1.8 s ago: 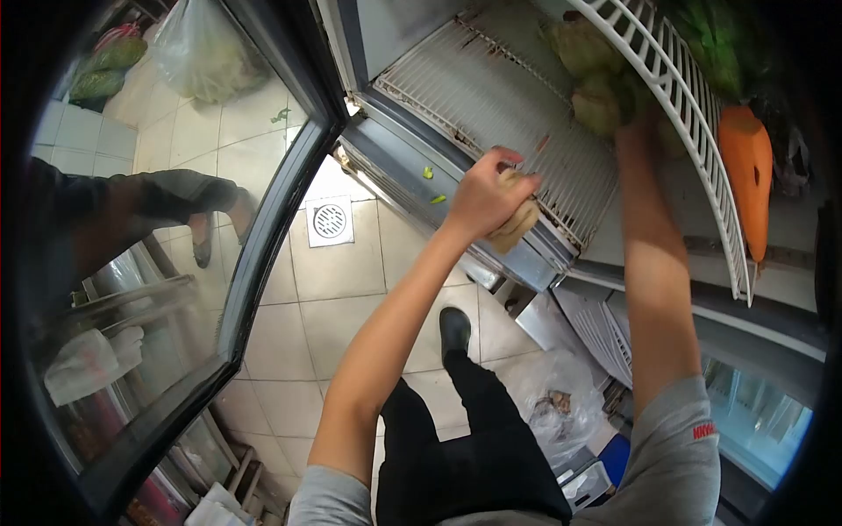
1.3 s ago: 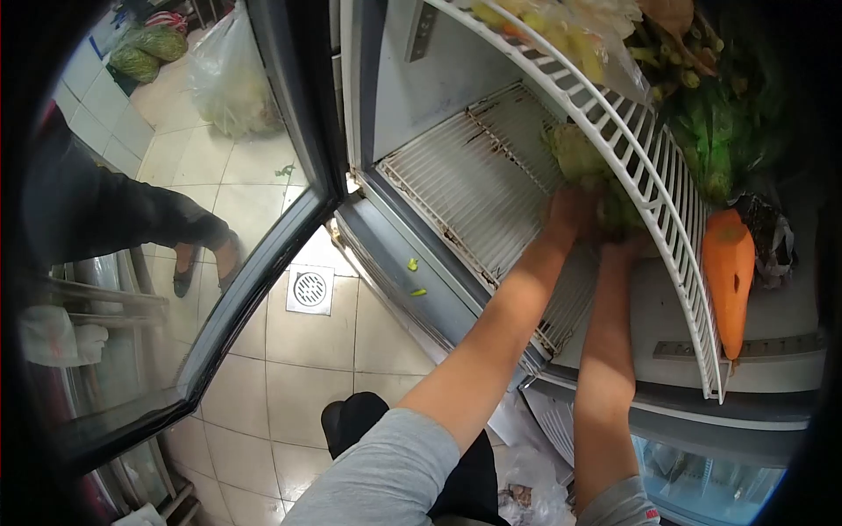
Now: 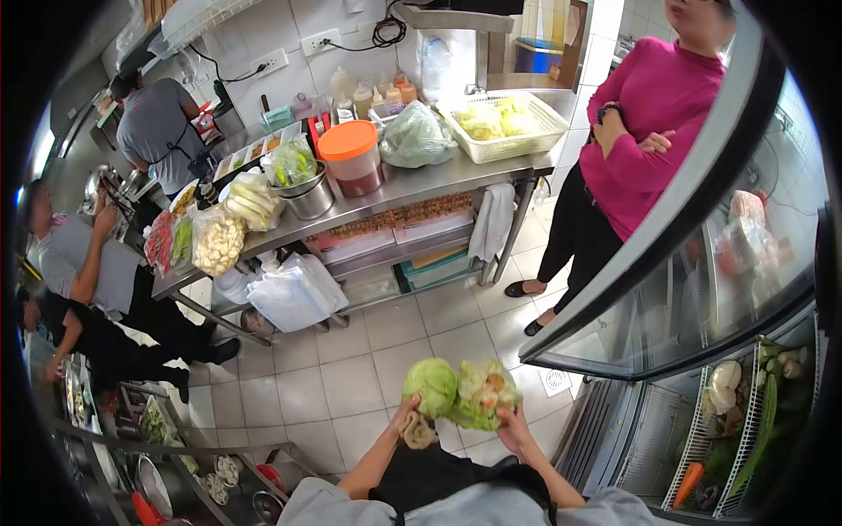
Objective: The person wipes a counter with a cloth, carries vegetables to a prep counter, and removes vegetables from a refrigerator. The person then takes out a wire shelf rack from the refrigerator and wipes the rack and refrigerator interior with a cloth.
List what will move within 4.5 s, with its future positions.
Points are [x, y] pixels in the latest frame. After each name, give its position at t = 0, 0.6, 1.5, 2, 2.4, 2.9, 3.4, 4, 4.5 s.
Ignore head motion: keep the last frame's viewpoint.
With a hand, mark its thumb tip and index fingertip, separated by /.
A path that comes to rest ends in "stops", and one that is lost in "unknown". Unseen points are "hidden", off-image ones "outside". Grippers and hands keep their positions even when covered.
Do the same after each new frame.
tan cloth: [417, 430] [390, 270] [409, 197] [392, 224] [439, 177] [465, 131] [470, 138] [507, 417] [520, 457]
small round lettuce head: [430, 387] [392, 231] [422, 174] [405, 203] [454, 161] [459, 112] [455, 122] stops
lettuce head with browned stem: [484, 394] [459, 212] [500, 159] [460, 166] [497, 138] [495, 131] [493, 139] stops
left hand: [417, 397]/[427, 392] [371, 232]/[391, 234] [400, 166]/[418, 170] [381, 192]/[402, 200] [441, 146]/[434, 150] [471, 109]/[444, 100] [476, 112]/[468, 105] [475, 352]/[474, 347] [545, 435]/[540, 442]
right hand: [497, 413]/[506, 393] [473, 223]/[478, 212] [514, 161]/[517, 156] [472, 163]/[471, 160] [498, 135]/[515, 130] [472, 144]/[491, 122] [497, 157]/[508, 156] [530, 410]/[518, 405] [570, 483]/[574, 485]

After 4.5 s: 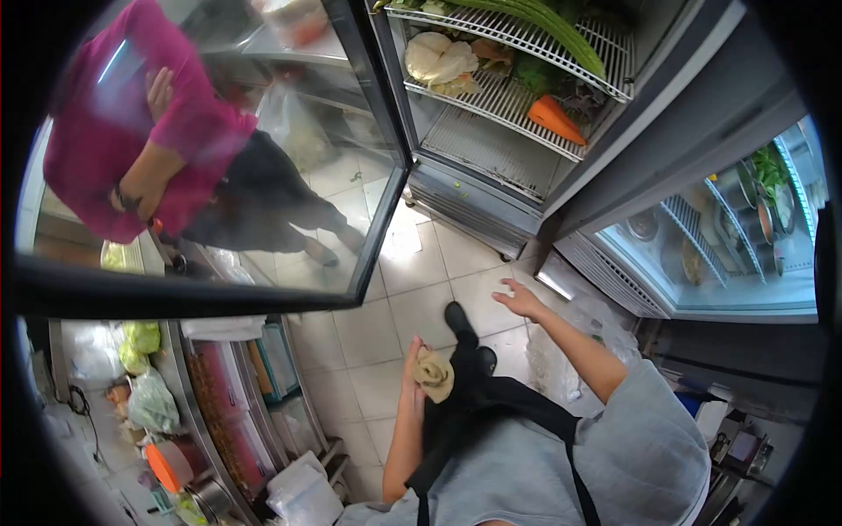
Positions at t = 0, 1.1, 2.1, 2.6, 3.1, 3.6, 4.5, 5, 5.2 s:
tan cloth: [433, 375] [484, 137] [478, 168] [423, 416] [192, 430] [144, 393] [197, 394] [399, 365] [406, 351]
large ruffled lettuce head: hidden [498, 113] [476, 127] [396, 355] [164, 398] [119, 370] stops
leafy green lettuce head: hidden [535, 119] [510, 122] [414, 300] [126, 355] [99, 330] [109, 327] stops
left hand: [413, 341]/[421, 347] [498, 112]/[472, 99] [476, 146]/[458, 136] [396, 391]/[379, 388] [167, 429]/[169, 436] [122, 379]/[116, 400] [172, 397]/[180, 386] [389, 360]/[399, 358] [403, 340]/[414, 341]
right hand: [493, 297]/[502, 282] [540, 102]/[561, 101] [518, 134]/[519, 126] [438, 309]/[430, 293] [135, 371]/[120, 338] [111, 347]/[96, 329] [174, 349]/[170, 348] [401, 359]/[403, 356] [447, 295]/[451, 290]

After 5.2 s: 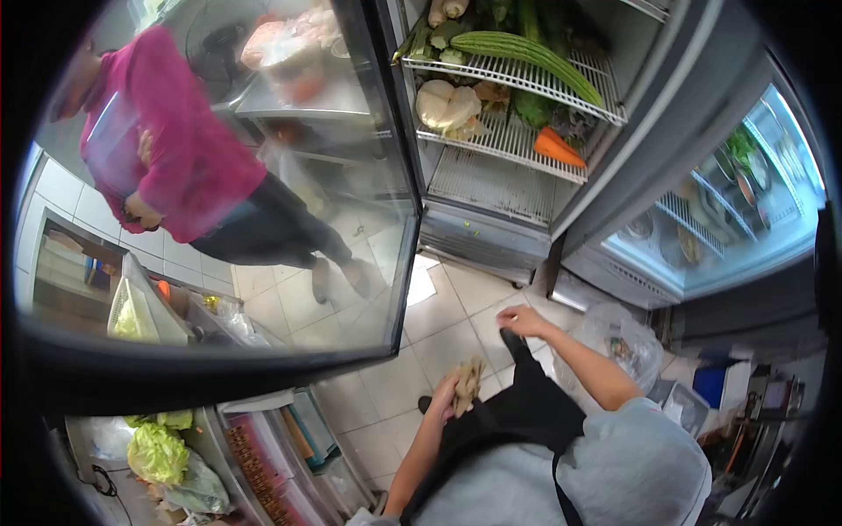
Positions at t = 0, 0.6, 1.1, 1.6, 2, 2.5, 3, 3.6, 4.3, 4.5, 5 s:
tan cloth: [467, 385] [502, 261] [500, 253] [507, 211] [508, 231] [485, 258] [525, 224] [498, 278] [537, 316] [533, 242] [542, 278]
rusty white wire shelf rack: [493, 187] [488, 183] [486, 193] [482, 218] [486, 221] [522, 330] [569, 336] [563, 337] [572, 314] [589, 312] [609, 323]
left hand: [462, 376]/[472, 375] [492, 243]/[494, 248] [482, 234]/[490, 243] [485, 251]/[478, 245] [487, 256]/[471, 243] [482, 342]/[475, 337] [547, 442]/[517, 431] [569, 439]/[537, 431] [586, 400]/[545, 394] [597, 423]/[572, 414] [612, 451]/[580, 444]
right hand: [499, 325]/[498, 320] [521, 228]/[522, 224] [507, 234]/[505, 236] [508, 215]/[502, 207] [520, 237]/[512, 229] [486, 294]/[483, 269] [514, 236]/[514, 211] [490, 303]/[485, 294] [537, 297]/[531, 289] [528, 252]/[524, 249] [529, 256]/[525, 251]

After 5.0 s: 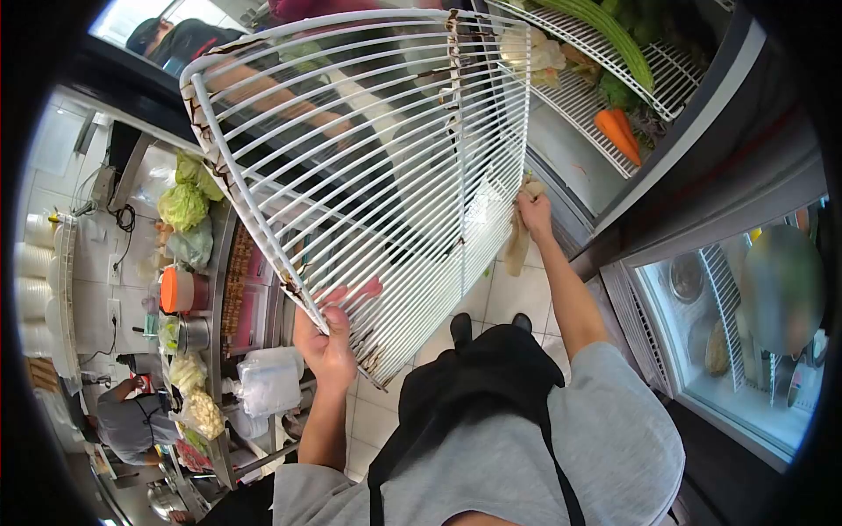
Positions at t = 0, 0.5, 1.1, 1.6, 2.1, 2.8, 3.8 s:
tan cloth: [521, 226] [500, 219] [452, 228] [456, 189] [462, 215] [353, 305] [345, 182]
rusty white wire shelf rack: [388, 184] [360, 204] [341, 180] [285, 188] [289, 194] [298, 143] [317, 279]
left hand: [332, 307]/[335, 289] [329, 337]/[326, 313] [288, 291]/[286, 281] [257, 289]/[257, 276] [255, 286]/[260, 277] [292, 236]/[293, 232] [299, 341]/[295, 329]
right hand: [516, 196]/[522, 195] [500, 209]/[499, 203] [458, 226]/[454, 218] [448, 181]/[450, 176] [464, 186]/[464, 177] [347, 298]/[353, 278] [329, 191]/[330, 182]

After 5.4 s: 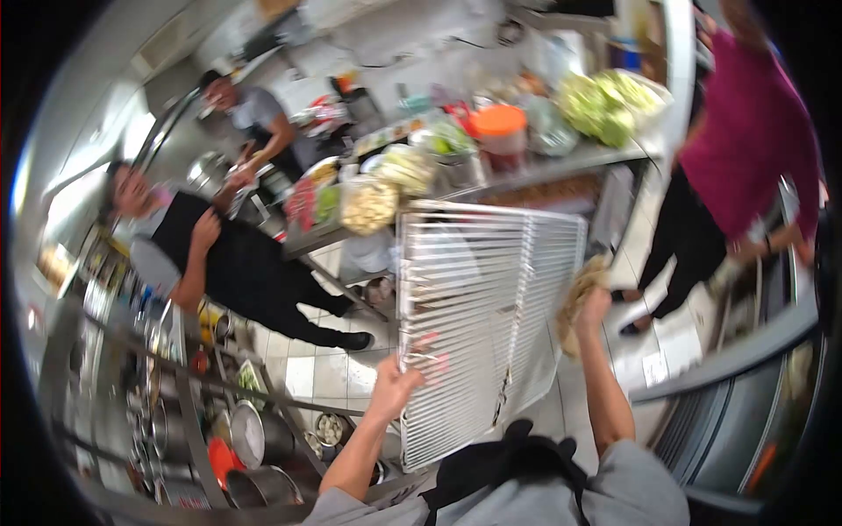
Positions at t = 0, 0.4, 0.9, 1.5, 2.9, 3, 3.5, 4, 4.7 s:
tan cloth: [580, 302] [605, 360] [627, 386] [651, 415] [516, 391] [529, 393] [589, 440] [704, 429] [632, 266]
rusty white wire shelf rack: [484, 322] [511, 322] [517, 300] [512, 302] [512, 291] [519, 289] [531, 313] [524, 315] [529, 329]
glass refrigerator door: [737, 348] [737, 348] [758, 401] [779, 349] [816, 326] [816, 326] [816, 326] [763, 389] [775, 342]
left hand: [424, 378]/[431, 349] [451, 373]/[456, 339] [465, 335]/[468, 299] [464, 341]/[458, 302] [484, 342]/[475, 313] [493, 340]/[486, 313] [495, 322]/[495, 308] [465, 317]/[473, 308] [437, 378]/[442, 356]
right hand: [583, 282]/[577, 272] [616, 354]/[609, 351] [733, 404]/[730, 402] [708, 393]/[705, 387] [502, 398]/[503, 389] [508, 386]/[508, 380] [602, 452]/[606, 439] [709, 424]/[708, 425] [615, 271]/[618, 258]

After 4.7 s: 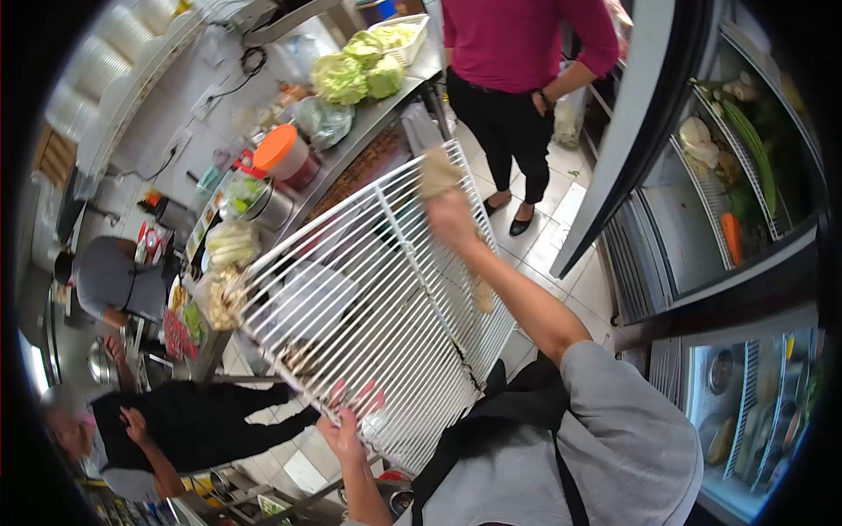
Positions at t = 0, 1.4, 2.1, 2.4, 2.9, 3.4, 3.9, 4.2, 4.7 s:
tan cloth: [443, 184] hidden [554, 307] [673, 314] [693, 320] [678, 331] [742, 301] [748, 283] [749, 282]
rusty white wire shelf rack: [388, 309] [425, 315] [484, 352] [464, 358] [450, 362] [469, 368] [544, 379] [578, 359] [567, 326]
glass refrigerator door: [645, 138] [663, 203] [682, 167] [718, 185] [746, 181] [761, 195] [736, 209] [758, 184] [746, 166]
left hand: [344, 408]/[339, 385] [390, 325]/[391, 315] [459, 361]/[466, 348] [458, 370]/[466, 357] [454, 370]/[459, 356] [476, 377]/[484, 365] [538, 385]/[553, 374] [572, 369]/[585, 353] [566, 335]/[567, 319]
right hand: [429, 200]/[427, 187] [646, 237]/[633, 235] [578, 301]/[560, 305] [690, 278]/[697, 279] [719, 277]/[727, 279] [695, 314]/[695, 312] [777, 267]/[789, 277] [776, 251]/[785, 261] [775, 250]/[780, 259]

